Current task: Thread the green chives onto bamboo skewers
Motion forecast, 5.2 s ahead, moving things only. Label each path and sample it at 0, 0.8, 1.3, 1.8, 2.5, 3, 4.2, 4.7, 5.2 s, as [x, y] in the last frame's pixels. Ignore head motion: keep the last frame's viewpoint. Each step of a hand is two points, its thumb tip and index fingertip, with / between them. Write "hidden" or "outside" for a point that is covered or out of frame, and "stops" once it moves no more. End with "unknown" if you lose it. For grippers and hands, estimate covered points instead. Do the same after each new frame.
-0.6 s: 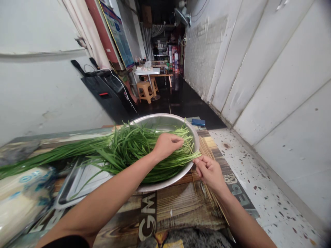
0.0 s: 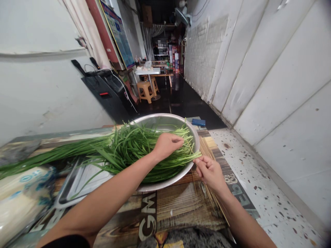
left hand: [183, 142]/[184, 142] [184, 144]/[186, 143] [180, 144]/[183, 144] [176, 148]/[178, 149] [179, 147]/[180, 148] [185, 142]/[185, 143] [184, 143]/[186, 142] [184, 145]/[188, 147] [184, 145]/[185, 146]

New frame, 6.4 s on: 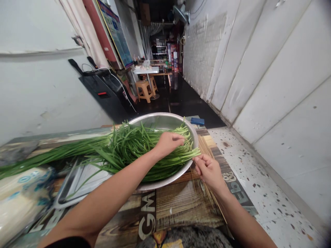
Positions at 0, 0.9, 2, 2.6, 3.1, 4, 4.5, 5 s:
left hand: [184, 140]/[186, 141] [184, 140]/[185, 140] [191, 150]/[193, 150] [191, 152]/[192, 153] [192, 153]/[191, 153] [192, 157]/[191, 157] [192, 156]/[192, 156] [188, 142]/[189, 143]
right hand: [194, 157]/[195, 163] [194, 157]/[194, 162] [195, 156]/[196, 162] [197, 155]/[194, 157] [198, 154]/[196, 161] [197, 155]/[197, 154] [196, 155]/[195, 152] [196, 157]/[193, 160]

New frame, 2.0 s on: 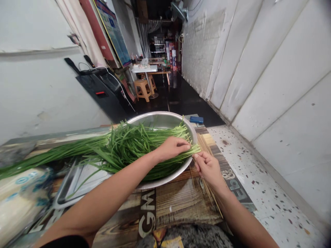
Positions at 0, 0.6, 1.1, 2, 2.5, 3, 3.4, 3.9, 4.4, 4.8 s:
bamboo skewer: [189, 156] [190, 156] [190, 156] [194, 154] [194, 154] [190, 156] [190, 157] [193, 152] [193, 147] [194, 143]
bunch of green chives: [165, 162] [166, 163] [166, 163] [165, 164] [165, 165] [166, 160] [166, 161] [166, 160] [165, 156] [165, 153]
left hand: [190, 148]/[192, 148] [190, 151]/[191, 151] [191, 152]/[190, 152] [192, 155]/[190, 155] [191, 155]/[191, 154] [187, 141]/[189, 141] [179, 142]/[181, 143] [180, 139]/[178, 139] [180, 135]/[182, 135] [182, 132]/[183, 133]
right hand: [194, 154]/[195, 160] [197, 153]/[193, 156] [197, 153]/[195, 159] [197, 153]/[196, 153] [195, 153]/[194, 150] [195, 155]/[192, 158] [195, 156]/[192, 160] [195, 152]/[194, 158] unknown

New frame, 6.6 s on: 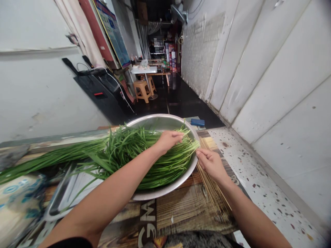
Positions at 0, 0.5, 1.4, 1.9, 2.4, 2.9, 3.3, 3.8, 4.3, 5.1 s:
left hand: [184, 137]/[185, 135] [183, 137]/[185, 135] [183, 138]/[185, 135] [183, 138]/[185, 135] [183, 138]/[184, 135] [183, 136]/[186, 135] [186, 143]/[190, 142] [177, 144]/[178, 145] [183, 139]/[184, 138] [184, 137]/[186, 137]

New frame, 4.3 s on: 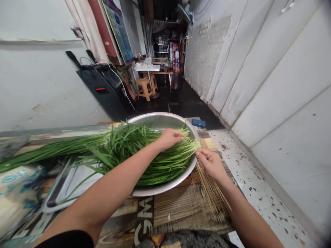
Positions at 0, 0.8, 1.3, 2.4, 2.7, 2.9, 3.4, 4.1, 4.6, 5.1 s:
left hand: [184, 139]/[185, 138] [185, 136]/[187, 136] [185, 136]/[187, 137] [181, 140]/[180, 140] [183, 135]/[184, 136] [187, 137]/[187, 136] [186, 136]/[187, 135] [187, 137]/[188, 135] [181, 138]/[182, 138] [178, 144]/[179, 144]

